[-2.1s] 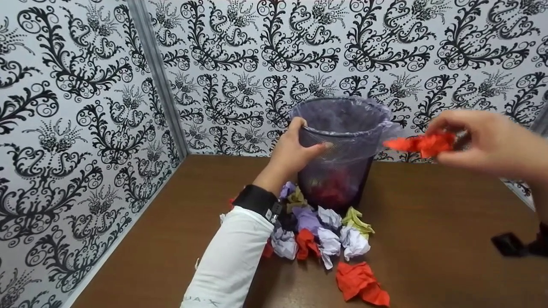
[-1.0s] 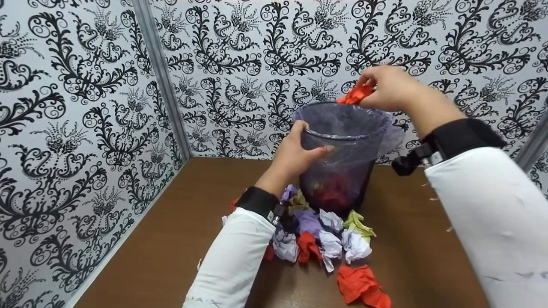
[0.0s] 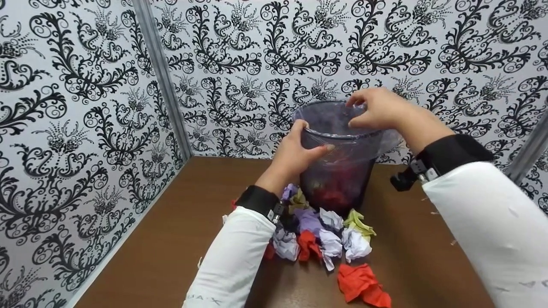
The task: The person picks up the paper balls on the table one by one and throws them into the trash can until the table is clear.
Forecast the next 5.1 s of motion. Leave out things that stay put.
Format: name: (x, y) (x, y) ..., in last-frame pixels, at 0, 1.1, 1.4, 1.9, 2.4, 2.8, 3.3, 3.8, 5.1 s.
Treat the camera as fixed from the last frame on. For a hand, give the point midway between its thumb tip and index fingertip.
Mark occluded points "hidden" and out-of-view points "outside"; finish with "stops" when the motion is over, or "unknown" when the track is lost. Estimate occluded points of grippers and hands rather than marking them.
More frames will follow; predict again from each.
yellow-green crumpled paper ball: (359, 223) (359, 223) (359, 223) (357, 223) (373, 231) (385, 223) (416, 199) (431, 173) (359, 94)
right hand: (351, 119) (366, 204) (362, 217) (356, 226) (365, 229) (375, 218) (404, 191) (421, 163) (362, 87)

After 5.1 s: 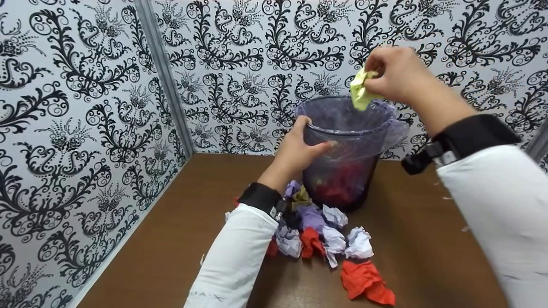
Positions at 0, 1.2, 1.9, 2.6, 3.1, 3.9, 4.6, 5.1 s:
yellow-green crumpled paper ball: (363, 89) (328, 179) stops
white crumpled paper ball: (359, 244) (359, 244) (359, 244) (359, 242) (359, 243) (388, 217) (433, 156) (410, 89)
right hand: (366, 82) (352, 122) (362, 224) (361, 244) (362, 249) (390, 225) (432, 165) (407, 100)

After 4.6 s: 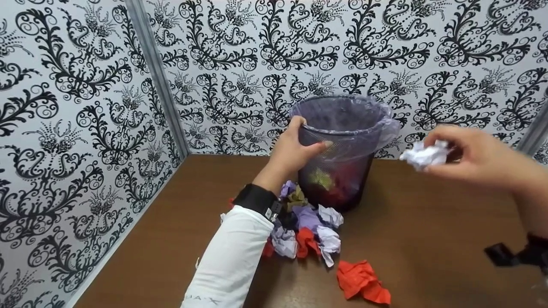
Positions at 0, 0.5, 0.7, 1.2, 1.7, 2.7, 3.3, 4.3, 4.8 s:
white crumpled paper ball: (426, 155) (403, 89) (390, 78) (363, 99) (351, 125) hidden hidden hidden hidden
large red crumpled paper ball: (362, 281) (362, 281) (362, 281) (362, 281) (362, 281) (362, 281) (356, 280) (370, 274) (396, 240)
right hand: (426, 165) (401, 99) (386, 89) (364, 108) (357, 125) (358, 229) (355, 282) (369, 275) (394, 243)

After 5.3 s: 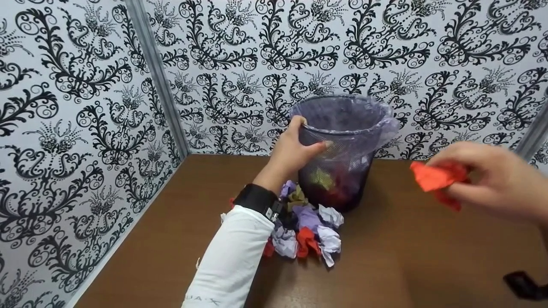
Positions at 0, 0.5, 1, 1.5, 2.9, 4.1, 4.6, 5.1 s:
large red crumpled paper ball: (440, 179) (450, 110) (431, 56) (394, 49) hidden hidden hidden hidden
right hand: (432, 184) (442, 111) (424, 58) (390, 51) (353, 103) (354, 142) stops

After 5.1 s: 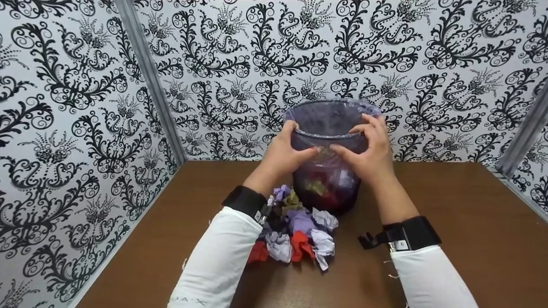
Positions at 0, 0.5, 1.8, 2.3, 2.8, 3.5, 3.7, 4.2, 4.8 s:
small white crumpled paper ball: (218, 228) (218, 228) (218, 228) (231, 235) (232, 238) (241, 180) (254, 150) (276, 95) (308, 94)
left hand: (312, 143) (311, 144) (236, 210) (232, 239) (232, 242) (237, 189) (250, 156) (275, 99) (306, 97)

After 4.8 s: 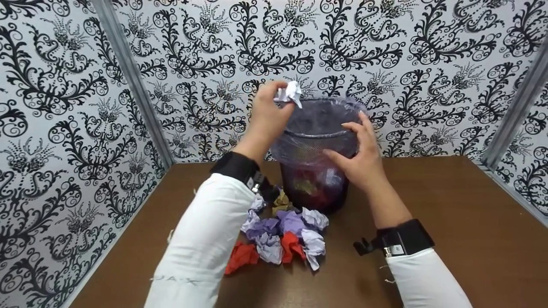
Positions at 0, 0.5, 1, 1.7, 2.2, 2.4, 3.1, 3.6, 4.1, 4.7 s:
small white crumpled paper ball: (290, 93) (300, 105) hidden hidden hidden hidden hidden hidden hidden hidden
small red crumpled paper ball: (224, 216) (224, 216) (224, 216) (224, 216) (224, 216) (226, 213) (221, 214) (221, 173) (257, 109) (292, 97)
left hand: (292, 96) (303, 107) (299, 103) (241, 154) (229, 204) (231, 215) (220, 219) (222, 181) (261, 118) (297, 106)

